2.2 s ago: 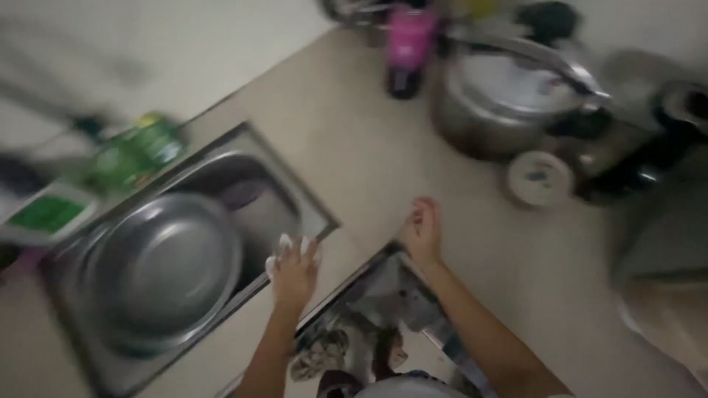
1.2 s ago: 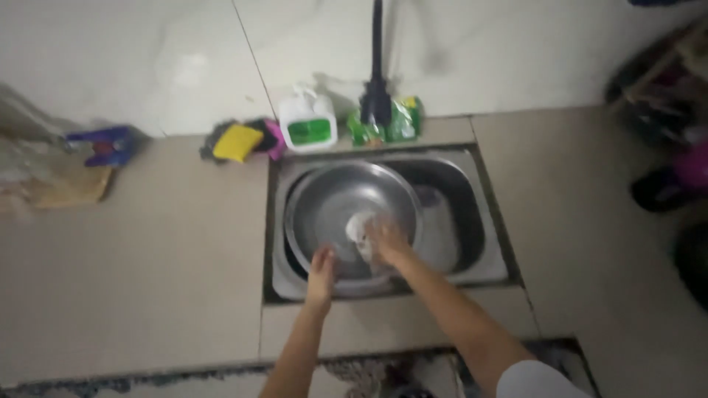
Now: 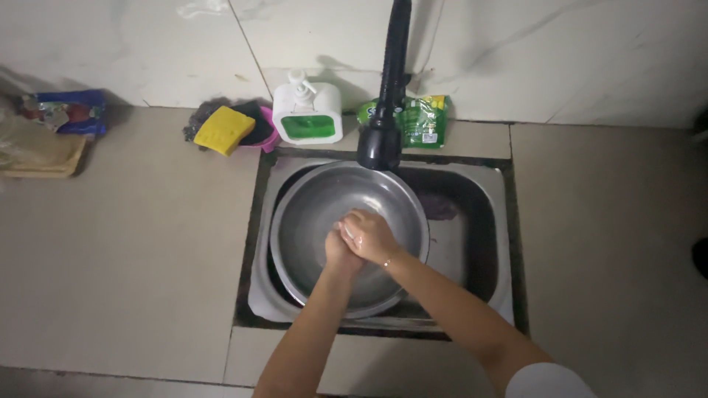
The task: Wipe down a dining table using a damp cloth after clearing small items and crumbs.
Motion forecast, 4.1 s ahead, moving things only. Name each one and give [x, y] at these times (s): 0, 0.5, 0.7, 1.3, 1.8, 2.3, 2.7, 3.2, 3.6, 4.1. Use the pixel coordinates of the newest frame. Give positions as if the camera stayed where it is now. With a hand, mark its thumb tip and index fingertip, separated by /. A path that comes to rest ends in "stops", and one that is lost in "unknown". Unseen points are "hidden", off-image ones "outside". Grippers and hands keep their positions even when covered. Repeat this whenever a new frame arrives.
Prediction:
white cleaning cloth: [342, 221] [349, 207] [349, 148] [346, 142] [347, 141] [361, 210] [348, 235] [331, 236] [336, 237] [363, 241]
left hand: [339, 222]/[355, 214] [338, 172]/[343, 176] [301, 121]/[290, 86] [286, 113]/[295, 77] [294, 122]/[295, 80] [318, 243]/[300, 221] [321, 246]/[337, 241] [323, 217]/[352, 212] [331, 228]/[349, 226] [344, 216]/[361, 212]
right hand: [339, 225]/[345, 226] [362, 181]/[348, 180] [359, 131]/[353, 132] [369, 122]/[357, 124] [367, 124]/[364, 139] [362, 196]/[353, 199] [361, 219]/[359, 218] [322, 236]/[326, 221] [334, 228]/[344, 235] [354, 225]/[348, 212]

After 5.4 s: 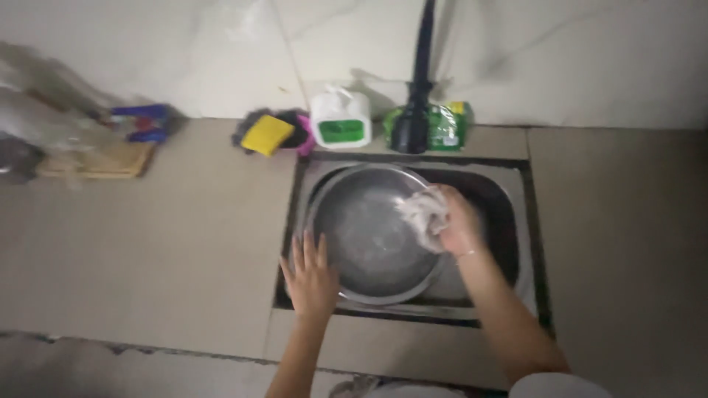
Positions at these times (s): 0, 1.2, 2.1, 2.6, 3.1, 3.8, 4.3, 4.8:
white cleaning cloth: [424, 216] outside outside outside outside outside outside outside
left hand: [334, 269]/[320, 234] outside outside outside outside outside outside unknown
right hand: [445, 191]/[432, 191] outside outside outside outside outside outside outside

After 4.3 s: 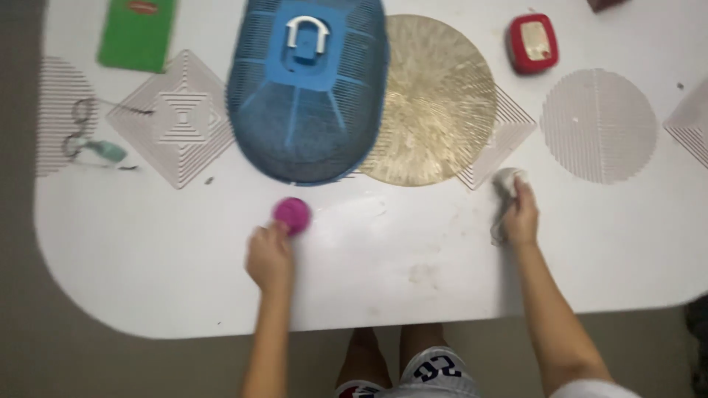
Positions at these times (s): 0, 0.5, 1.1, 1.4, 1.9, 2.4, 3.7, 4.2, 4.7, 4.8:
white cleaning cloth: [507, 193] [241, 285] [231, 279] [193, 269] [174, 150] [422, 194] [386, 175] [433, 176] [546, 150] [460, 185]
magenta bottle lid with loop: [291, 216] [252, 277] [156, 243] [134, 226] [120, 206] [156, 184] [253, 203] [342, 191] [413, 164] [411, 150]
left hand: [281, 227]/[277, 227] [237, 296]/[231, 291] [139, 280]/[139, 279] [105, 259]/[104, 258] [95, 229]/[98, 228] [130, 201]/[131, 202] [225, 207]/[226, 208] [321, 198]/[319, 198] [396, 158]/[390, 159] [403, 151]/[394, 154]
right hand: [517, 198]/[517, 176] [255, 309]/[255, 309] [268, 312]/[243, 313] [201, 284]/[190, 280] [169, 194]/[176, 160] [424, 209]/[434, 185] [381, 204]/[383, 186] [438, 192]/[439, 183] [545, 167]/[536, 156] [457, 217]/[447, 200]

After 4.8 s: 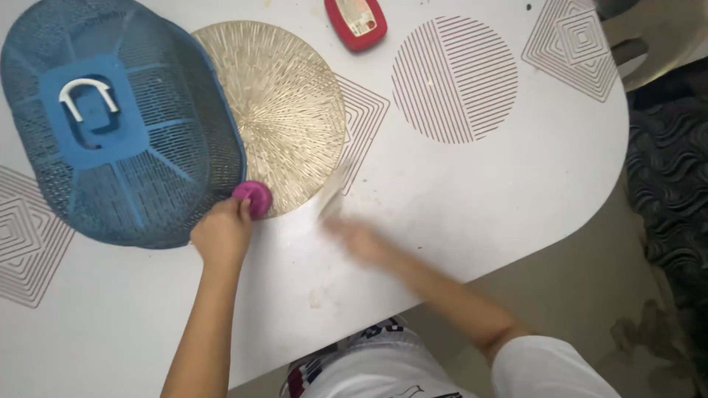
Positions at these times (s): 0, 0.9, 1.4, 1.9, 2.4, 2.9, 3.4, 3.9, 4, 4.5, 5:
white cleaning cloth: [332, 203] [367, 197] [416, 119] [399, 161] [399, 161] [405, 139] [275, 111] [358, 54] [409, 80] [249, 63] outside
blue mesh food cover: [120, 124] [125, 125] [98, 145] [64, 170] [162, 212] [187, 216] [162, 186] [157, 172] [161, 171] [162, 178] [167, 175]
small red container: [356, 20] [356, 20] [356, 20] [358, 26] [274, 172] hidden hidden hidden hidden hidden hidden
left hand: [245, 202]/[238, 207] [105, 115]/[58, 108] unknown
right hand: [339, 237]/[326, 222] [367, 217]/[350, 199] [383, 142]/[390, 117] [378, 47]/[387, 48] [291, 163]/[286, 154] [390, 150]/[390, 127] [247, 133]/[231, 105] [359, 11]/outside [424, 29]/[429, 22] [249, 74]/[237, 50] [172, 16]/outside

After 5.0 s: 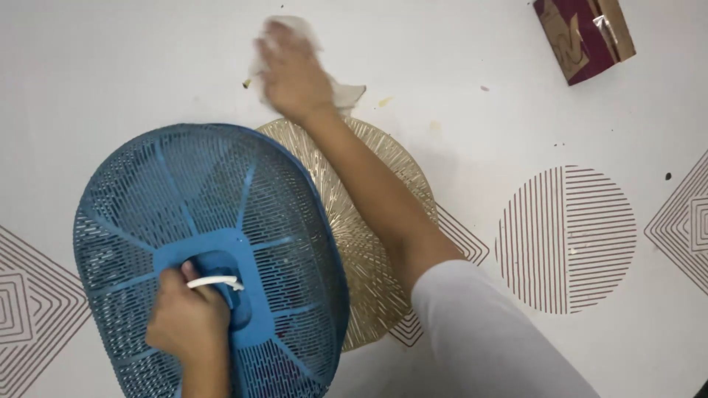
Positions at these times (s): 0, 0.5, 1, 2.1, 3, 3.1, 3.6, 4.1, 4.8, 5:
white cleaning cloth: [304, 66] [554, 220] [323, 153] [450, 56] [342, 143] [341, 128] [604, 144] [655, 316] [591, 297] [629, 244]
blue mesh food cover: [210, 271] [216, 285] [292, 274] stops
left hand: [190, 264]/[185, 287] [182, 275]/[170, 289] [399, 292]/[395, 274] [403, 304]/[396, 281] [399, 290]/[396, 278] [394, 289]/[392, 277] [392, 288]/[389, 276] [393, 283]/[387, 274] [388, 272]/[377, 269] [382, 272]/[373, 271]
right hand: [263, 77]/[259, 42] [547, 213]/[566, 189] [334, 137]/[323, 115] [454, 67]/[472, 35] [330, 183]/[319, 156] [345, 157]/[337, 129] [570, 175]/[594, 154] outside [648, 283]/[679, 298] [661, 215]/[697, 202]

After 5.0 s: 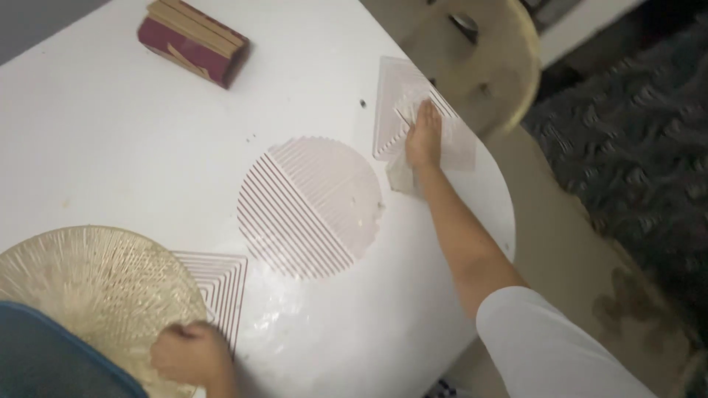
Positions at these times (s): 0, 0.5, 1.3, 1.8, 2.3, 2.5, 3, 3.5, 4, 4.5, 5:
white cleaning cloth: [404, 164] [343, 88] [427, 180] [348, 266] [495, 231] [456, 252] [378, 305] [447, 264] [412, 145] [322, 105] [237, 241]
maroon and brown cardboard box: [193, 42] [193, 42] [193, 42] [193, 42] [193, 42] [193, 42] [193, 42] [193, 42] [193, 42] [150, 182] [177, 372]
left hand: [190, 330]/[183, 334] [187, 348]/[186, 350] [182, 351]/[176, 349] [180, 342]/[178, 343] [177, 336]/[174, 330] [185, 342]/[174, 331] [154, 339]/[138, 336] [202, 268]/[179, 254] [246, 111]/[229, 86] [149, 257]/[132, 251] outside
right hand: [414, 125]/[426, 100] [333, 50]/[322, 32] [421, 175]/[410, 170] [359, 271]/[341, 264] [507, 227]/[496, 207] [464, 254]/[458, 236] [390, 292]/[384, 272] [449, 250]/[473, 232] [412, 142]/[418, 117] [316, 70]/[320, 52] [254, 233]/[225, 236]

